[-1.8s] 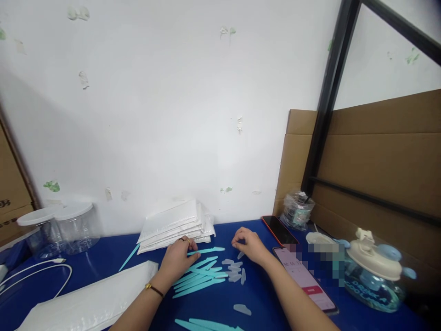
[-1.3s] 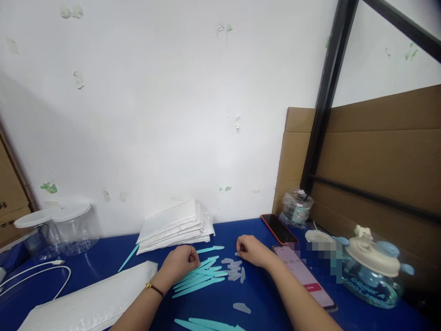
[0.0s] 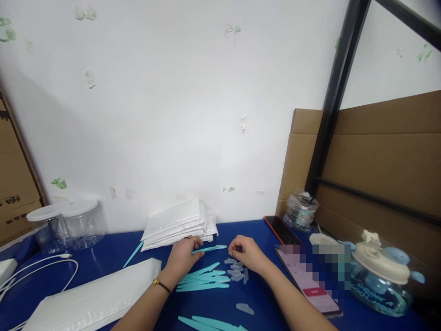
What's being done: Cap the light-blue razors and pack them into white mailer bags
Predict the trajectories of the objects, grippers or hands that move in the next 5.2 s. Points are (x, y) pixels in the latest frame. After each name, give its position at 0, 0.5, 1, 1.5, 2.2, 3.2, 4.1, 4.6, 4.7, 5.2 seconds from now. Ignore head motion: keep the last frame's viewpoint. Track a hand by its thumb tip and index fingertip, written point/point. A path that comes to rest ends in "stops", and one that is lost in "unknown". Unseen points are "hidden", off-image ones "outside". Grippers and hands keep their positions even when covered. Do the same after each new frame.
light-blue razor: hidden (208, 265) (211, 262) (208, 256) (212, 255) stops
light-blue razor: hidden hidden hidden hidden (213, 271) (211, 267) (210, 266) (211, 265) (213, 265) (208, 260)
clear razor cap: hidden (227, 259) (221, 260) (218, 254) (219, 254) hidden hidden hidden hidden hidden
clear razor cap: hidden hidden hidden hidden (240, 260) (226, 262) (221, 261) (222, 264) (220, 264) (218, 259)
left hand: (202, 254)/(202, 249) (200, 267)/(206, 268) (202, 264)/(208, 266) (209, 260)/(210, 258) (209, 272)/(209, 274) (204, 269)/(206, 271) (204, 269)/(203, 270) (207, 268)/(206, 269) (210, 268)/(209, 269) (209, 260)/(208, 259)
right hand: (230, 253)/(229, 253) (233, 258)/(227, 261) (227, 259)/(222, 262) (236, 250)/(229, 251) (240, 256)/(235, 252) (233, 260)/(230, 264) (228, 265)/(227, 262) (226, 265)/(225, 266) (227, 265)/(224, 266) (236, 256)/(232, 257)

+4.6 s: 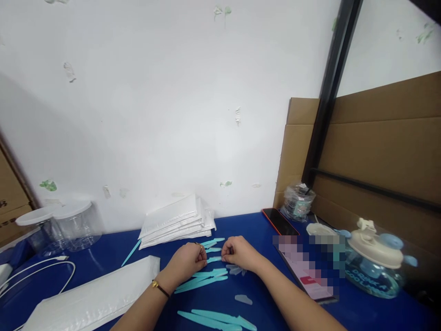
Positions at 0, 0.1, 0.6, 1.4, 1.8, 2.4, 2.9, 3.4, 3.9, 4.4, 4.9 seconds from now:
light-blue razor: hidden hidden hidden (211, 268) (206, 257) (208, 244) (210, 244) (206, 245) hidden hidden hidden
light-blue razor: hidden hidden hidden (206, 276) (206, 276) (206, 276) (206, 276) (206, 276) (211, 276) (213, 259) (211, 252)
clear razor cap: hidden hidden hidden (229, 256) (229, 255) (226, 240) (223, 243) hidden hidden hidden hidden
clear razor cap: hidden hidden hidden hidden hidden hidden hidden (244, 268) (242, 261) (230, 258) (222, 252)
left hand: (205, 263)/(204, 264) (208, 262)/(208, 263) (207, 256)/(206, 255) (207, 271)/(205, 270) (200, 255)/(201, 259) (202, 244)/(202, 249) (206, 247)/(206, 250) (201, 246)/(202, 249) (207, 278)/(207, 274) (211, 262)/(208, 264) (208, 255)/(208, 253)
right hand: (224, 259)/(223, 260) (225, 259)/(223, 260) (234, 250)/(230, 251) (234, 257)/(232, 257) (234, 257)/(232, 257) (229, 238)/(229, 238) (226, 236)/(227, 241) (231, 245)/(231, 246) (247, 268)/(245, 265) (233, 264)/(237, 260) (231, 262)/(231, 259)

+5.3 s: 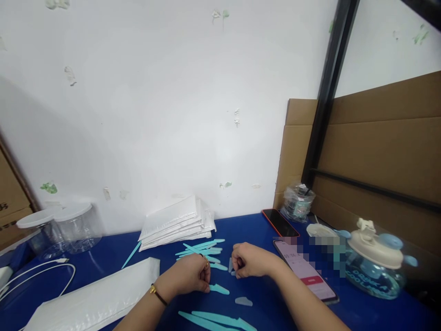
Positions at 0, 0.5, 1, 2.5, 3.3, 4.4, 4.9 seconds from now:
light-blue razor: (210, 288) (212, 266) (212, 255) hidden hidden hidden hidden
light-blue razor: (217, 317) (217, 317) (217, 317) (206, 251) (207, 249) (206, 249) hidden
light-blue razor: (205, 323) (205, 323) (205, 323) (205, 323) (205, 323) (205, 323) (219, 327)
clear razor cap: (234, 272) (229, 265) (224, 255) hidden hidden hidden hidden
clear razor cap: (244, 301) (244, 301) (244, 301) (230, 244) (231, 244) hidden hidden
clear razor cap: hidden hidden hidden (243, 276) (243, 276) (243, 276) (235, 263)
left hand: (208, 293)/(207, 285) (210, 271)/(207, 269) (209, 260)/(209, 258) (201, 255)/(201, 255) (201, 253)/(200, 253) (202, 253)/(201, 255) outside/(215, 324)
right hand: (239, 278)/(237, 274) (234, 270)/(234, 267) (229, 257)/(228, 258) (235, 247)/(239, 246) (236, 247)/(239, 247) (235, 256)/(235, 254) (238, 265)/(235, 262)

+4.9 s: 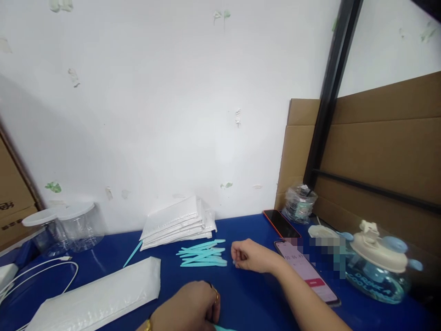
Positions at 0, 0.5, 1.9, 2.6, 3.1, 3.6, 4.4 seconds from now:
white bubble mailer: (101, 294) (101, 294) (101, 294) (101, 294) (101, 294) (101, 294) (126, 286)
bunch of light-blue razors: (203, 254) (203, 254) (211, 262) (214, 292) (222, 316) outside (295, 306)
light-blue razor: (218, 327) (201, 263) hidden hidden hidden hidden hidden
clear razor cap: (235, 263) (220, 248) hidden hidden hidden hidden hidden
left hand: outside/(214, 324) (202, 271)/(203, 279) (209, 273)/(208, 260) unknown
right hand: (238, 266)/(235, 262) (227, 240)/(230, 243) (216, 275)/(212, 252) (201, 318)/(195, 269) (199, 285)/(215, 307) outside (277, 275)/(272, 300)

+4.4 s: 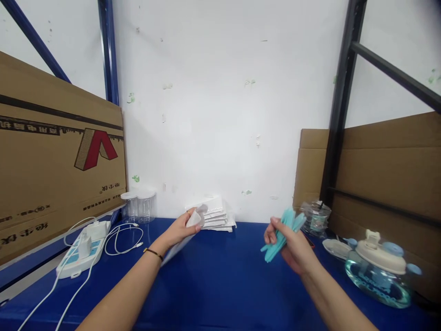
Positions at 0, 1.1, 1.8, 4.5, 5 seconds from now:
white bubble mailer: (182, 236) (229, 275) (231, 263) (257, 327) (267, 218)
bunch of light-blue razors: (283, 235) (242, 214) (249, 208) hidden hidden
left hand: (201, 226)/(204, 211) (230, 262)/(245, 236) (237, 304)/(237, 273) (234, 313)/(257, 304) (206, 241)/(207, 227)
right hand: (273, 217)/(271, 232) (229, 201)/(232, 218) (225, 210)/(229, 220) (289, 314)/(284, 311) (285, 213)/(285, 212)

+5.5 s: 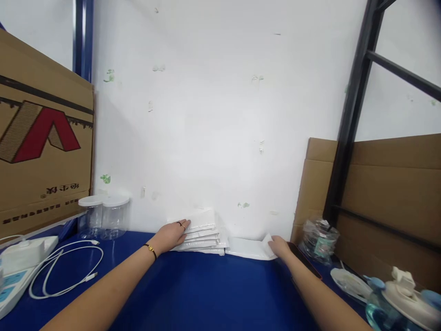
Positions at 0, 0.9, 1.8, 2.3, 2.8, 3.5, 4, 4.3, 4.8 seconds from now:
white bubble mailer: (194, 221) (225, 307) (211, 282) (169, 273) (143, 286) (109, 302) stops
bunch of light-blue razors: hidden hidden (252, 298) (228, 301) (222, 314) (238, 319) stops
light-blue razor: hidden hidden hidden hidden hidden (218, 295) (212, 272) stops
left hand: (184, 234)/(190, 223) outside/(215, 276) (186, 291)/(208, 266) (139, 285)/(180, 251) unknown
right hand: (270, 244)/(268, 243) (262, 289)/(245, 294) outside/(247, 277) (242, 309)/(233, 285) (245, 325)/(232, 297) (251, 287)/(245, 281) (253, 272)/(251, 275) (251, 286)/(251, 283) (253, 285)/(257, 286)

